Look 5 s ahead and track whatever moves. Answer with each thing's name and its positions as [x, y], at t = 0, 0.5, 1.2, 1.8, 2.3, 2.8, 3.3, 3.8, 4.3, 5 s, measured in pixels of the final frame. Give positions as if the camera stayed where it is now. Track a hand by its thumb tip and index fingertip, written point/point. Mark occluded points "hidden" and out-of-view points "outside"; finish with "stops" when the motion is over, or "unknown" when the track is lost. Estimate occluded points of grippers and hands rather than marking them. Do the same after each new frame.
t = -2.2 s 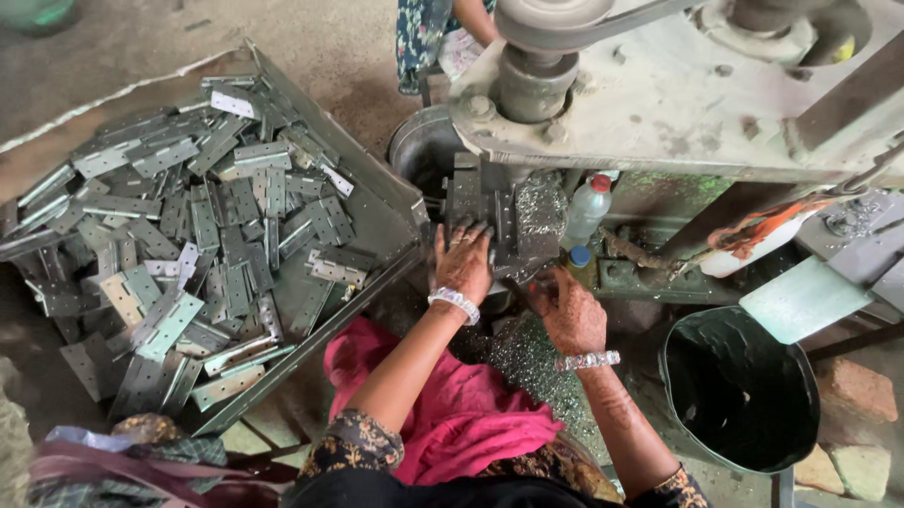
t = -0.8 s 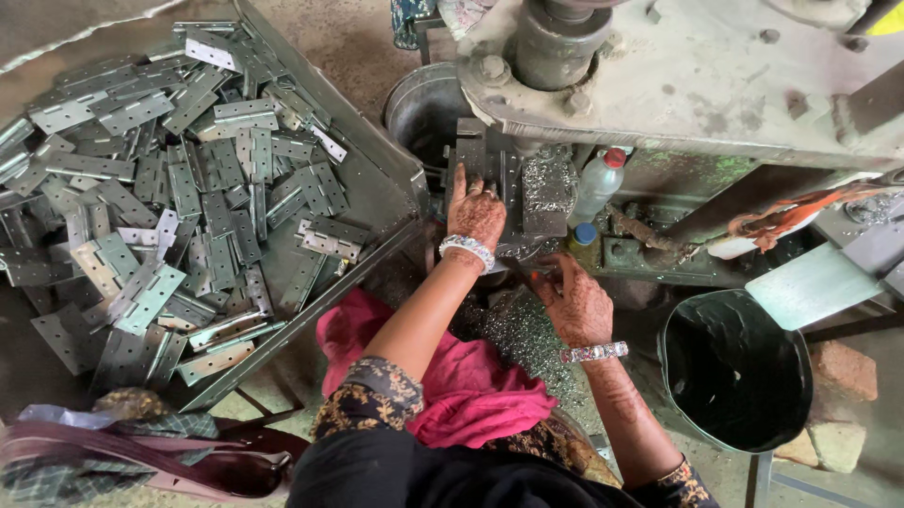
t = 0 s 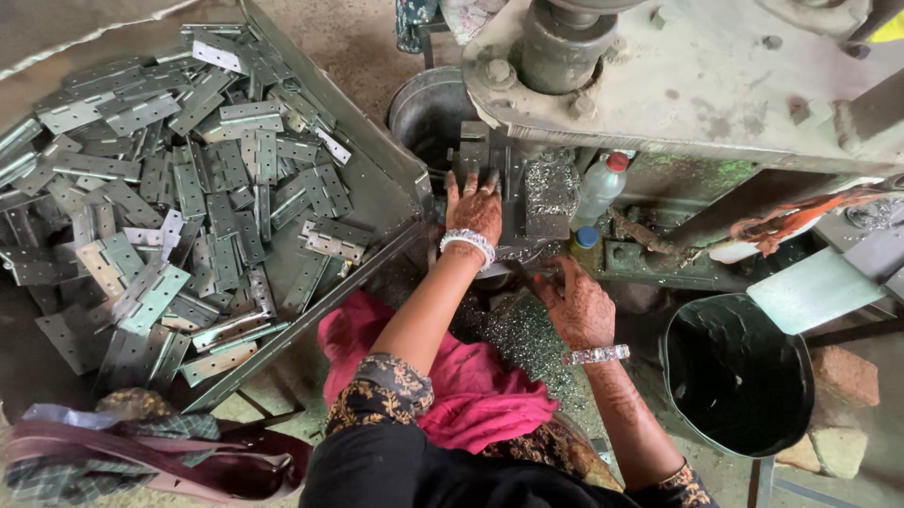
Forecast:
steel butt hinge: [494, 175] [491, 149] hidden hidden hidden hidden hidden hidden hidden [436, 66]
left hand: [492, 207]/[494, 190] [491, 184]/[495, 168] [528, 114]/[526, 81] [533, 67]/[541, 52] [523, 75]/[526, 64] [518, 79]/[519, 70] [511, 82]/[511, 74] [509, 84]/[506, 79] [506, 87]/[501, 83] [479, 76]/[469, 76]

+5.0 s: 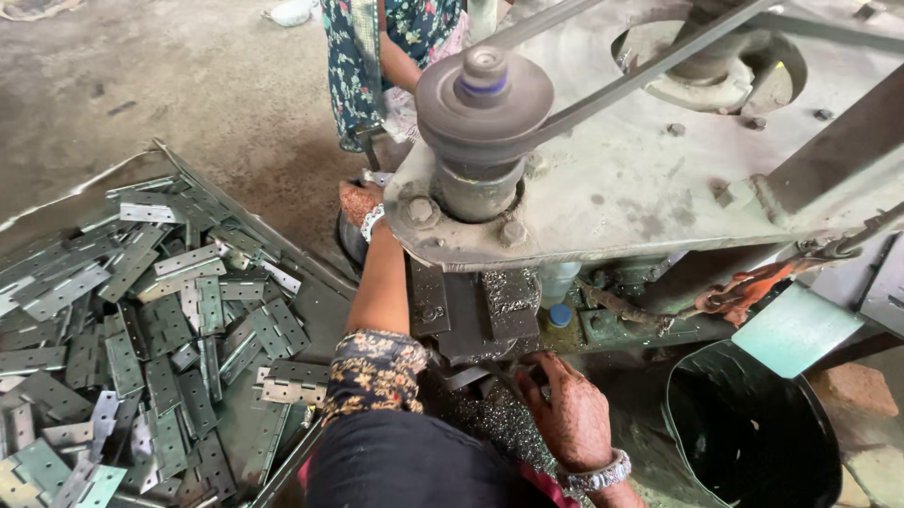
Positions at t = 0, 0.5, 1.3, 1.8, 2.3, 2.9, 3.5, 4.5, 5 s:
bent metal lever handle: [506, 381] [511, 389] [512, 396] [523, 417] [522, 412] [528, 399] [518, 401] [513, 397] [513, 394]
steel butt hinge: [373, 179] [427, 289] [457, 297] [460, 303] [456, 287] [448, 255] [451, 264] hidden hidden
steel butt hinge: [295, 384] [295, 384] [295, 384] [295, 384] [295, 384] [295, 384] [295, 384] [296, 360] [457, 316]
left hand: [417, 181]/[408, 181] [411, 292]/[389, 264] [473, 327]/[463, 315] [474, 337]/[463, 316] [466, 320]/[460, 296] [464, 300]/[458, 278] [463, 294]/[451, 270] [308, 367]/[293, 356] [473, 343]/[466, 331]
right hand: [522, 379]/[530, 362] [520, 393]/[529, 368] [519, 427]/[536, 403] [525, 433]/[545, 426] [522, 436]/[541, 429] [528, 425]/[548, 422] [535, 386]/[546, 373] [525, 385]/[541, 375] [523, 398]/[539, 374]

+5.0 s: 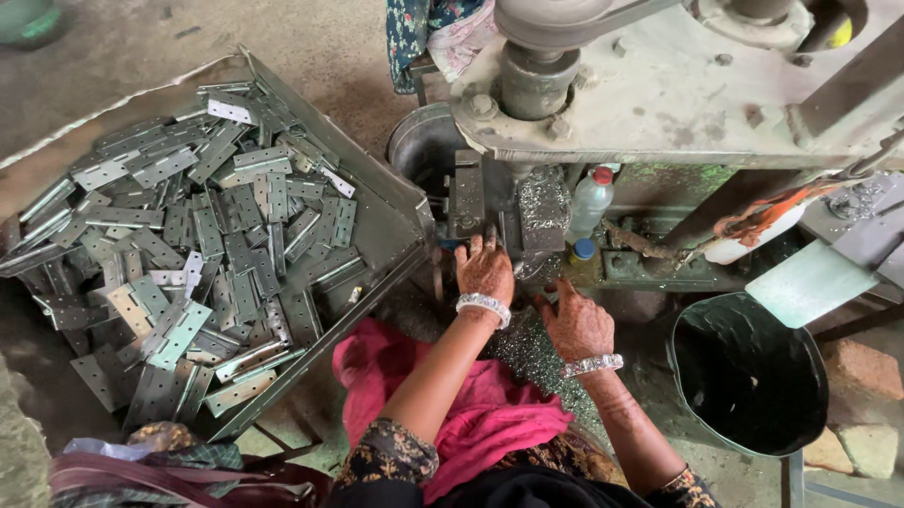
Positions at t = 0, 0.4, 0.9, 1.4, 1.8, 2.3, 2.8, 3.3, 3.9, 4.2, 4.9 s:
bent metal lever handle: [534, 301] [534, 325] [535, 309] [537, 322] [539, 325] [532, 300] [531, 305] [536, 307] [543, 324] [542, 312] [539, 325]
steel butt hinge: [492, 233] [494, 222] [498, 206] [495, 191] [496, 184] hidden hidden hidden hidden hidden hidden
left hand: [503, 257]/[498, 248] [505, 245]/[498, 231] [506, 242]/[497, 220] [497, 227]/[493, 207] [499, 219]/[493, 199] [494, 275]/[498, 259] [512, 249]/[497, 247] [518, 235]/[505, 229] [508, 247]/[497, 231] [504, 242]/[501, 230] [501, 228]/[500, 208]
right hand: [542, 303]/[559, 287] [539, 342]/[557, 340] [536, 333]/[556, 331] [538, 342]/[556, 338] [539, 340]/[557, 336] [542, 301]/[556, 287] [534, 316]/[554, 296] [530, 317]/[556, 297] [536, 343]/[554, 344] [536, 336]/[555, 333] [537, 344]/[553, 340]

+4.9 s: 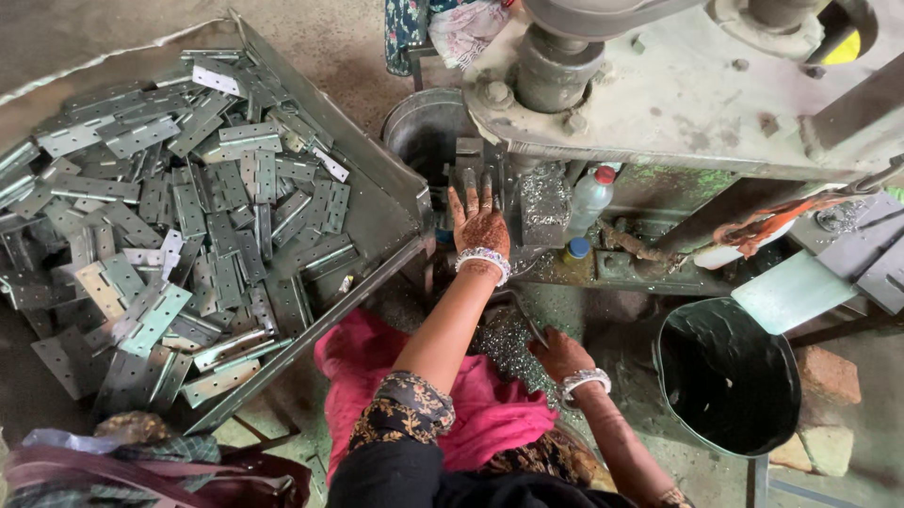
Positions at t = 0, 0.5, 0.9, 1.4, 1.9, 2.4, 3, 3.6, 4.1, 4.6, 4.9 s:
bent metal lever handle: [530, 322] [532, 321] [522, 290] [543, 313] [524, 285] [533, 289] [533, 323] [529, 323] [529, 311] [534, 288] [521, 284]
steel butt hinge: [292, 303] [292, 303] [281, 280] [433, 302] [474, 236] [494, 217] [496, 196] [491, 180] [493, 176] hidden hidden
left hand: [498, 222]/[498, 201] [485, 235]/[482, 210] [305, 265]/[301, 265] [432, 278]/[427, 252] [468, 255]/[478, 228] [506, 251]/[494, 241] [504, 229]/[496, 214] [500, 216]/[494, 196] [496, 219]/[492, 199] [517, 214]/[513, 205] [499, 254]/[491, 250]
right hand: [527, 341]/[542, 337] [533, 345]/[550, 329] [533, 309]/[554, 300] [478, 316]/[491, 290] [530, 282]/[546, 238] [550, 288]/[555, 294] [530, 342]/[549, 344] [530, 344]/[546, 343] [534, 325]/[552, 308] [545, 289]/[555, 274] [532, 290]/[548, 279]

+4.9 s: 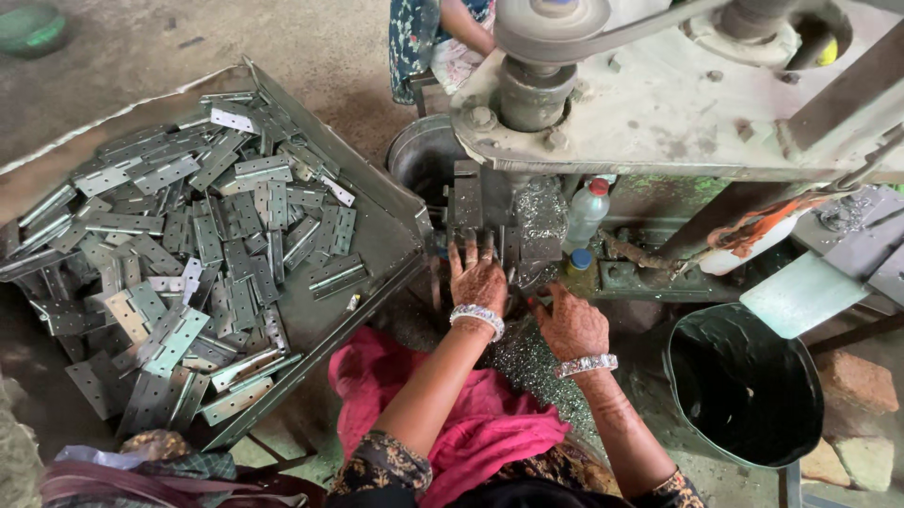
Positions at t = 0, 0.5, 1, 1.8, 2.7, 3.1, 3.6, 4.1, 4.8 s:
bent metal lever handle: [524, 298] [536, 334] [535, 324] [535, 323] [532, 314] [527, 306] stops
steel butt hinge: [336, 277] [336, 277] [336, 277] [336, 277] [333, 277] [340, 274] [322, 284] [311, 291] [490, 232]
left hand: [501, 269]/[493, 266] [507, 255]/[493, 239] [502, 254]/[497, 241] [499, 241]/[495, 231] [381, 266]/[372, 251] [350, 283]/[334, 266] [335, 297]/[299, 278] [312, 291]/[308, 278] [511, 264]/[488, 245]
right hand: [534, 303]/[550, 292] [539, 348]/[556, 348] [538, 346]/[555, 350] [535, 343]/[554, 347] [553, 311]/[563, 294] [539, 302]/[551, 290] [534, 314]/[550, 301] [533, 309]/[549, 296] [535, 318]/[552, 305]

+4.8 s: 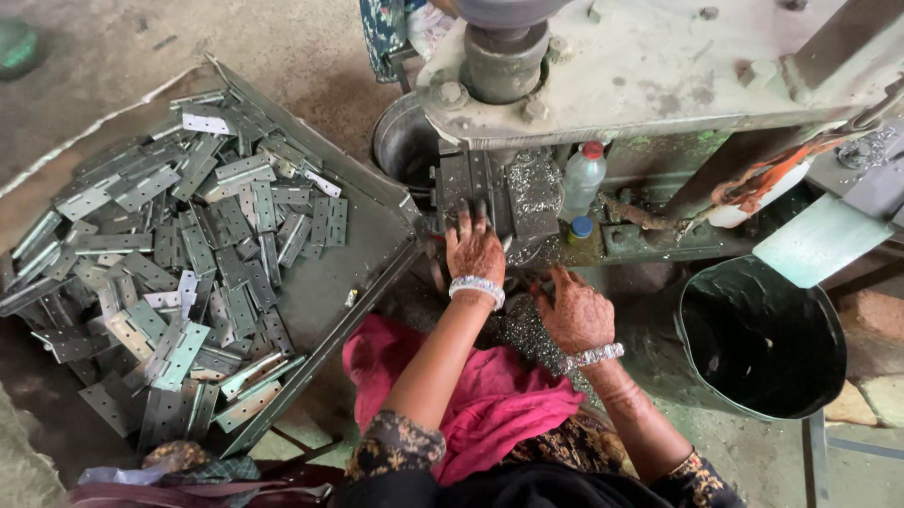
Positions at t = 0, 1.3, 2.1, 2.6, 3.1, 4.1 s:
bent metal lever handle: [528, 284] [537, 300] [530, 277] [529, 280] [539, 310] [538, 296]
steel butt hinge: [483, 209] [481, 176] hidden hidden hidden hidden
left hand: [509, 239]/[484, 222] [487, 215]/[485, 195] [495, 242]/[491, 221] [494, 250]/[487, 232] [497, 234]/[486, 213] [493, 212]/[487, 196]
right hand: [538, 293]/[555, 278] [539, 321]/[560, 306] [541, 274]/[557, 249] [544, 281]/[557, 253] [539, 334]/[557, 327] [542, 322]/[561, 310]

